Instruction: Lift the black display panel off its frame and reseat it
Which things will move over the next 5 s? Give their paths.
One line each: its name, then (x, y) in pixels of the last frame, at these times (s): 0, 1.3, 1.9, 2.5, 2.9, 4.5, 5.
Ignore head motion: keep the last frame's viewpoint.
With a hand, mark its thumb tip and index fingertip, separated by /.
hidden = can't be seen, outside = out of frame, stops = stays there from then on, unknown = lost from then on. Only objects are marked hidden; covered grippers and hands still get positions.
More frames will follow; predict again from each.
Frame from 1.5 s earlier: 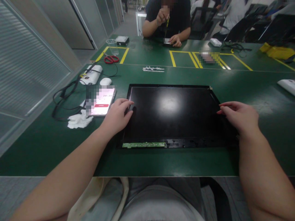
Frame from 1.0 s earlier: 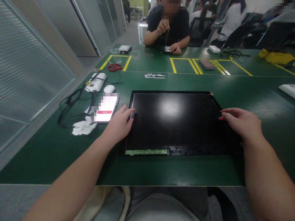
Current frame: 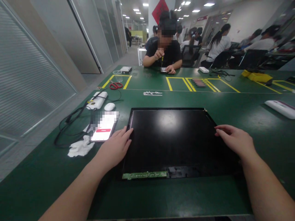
black display panel: (174, 136) (173, 132) (173, 132) (174, 132) (173, 131) (185, 125) hidden
left hand: (129, 138)/(131, 130) (132, 131)/(127, 122) (137, 127)/(134, 122) (138, 127)/(136, 123) (132, 126)/(138, 122) (123, 126)/(129, 114) (128, 122)/(140, 127)

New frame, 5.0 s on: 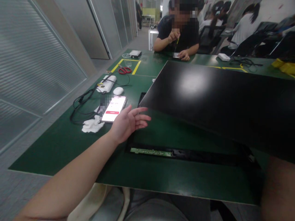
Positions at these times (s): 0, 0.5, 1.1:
left hand: (136, 105)/(147, 112) (147, 112)/(150, 122) (151, 123)/(152, 123)

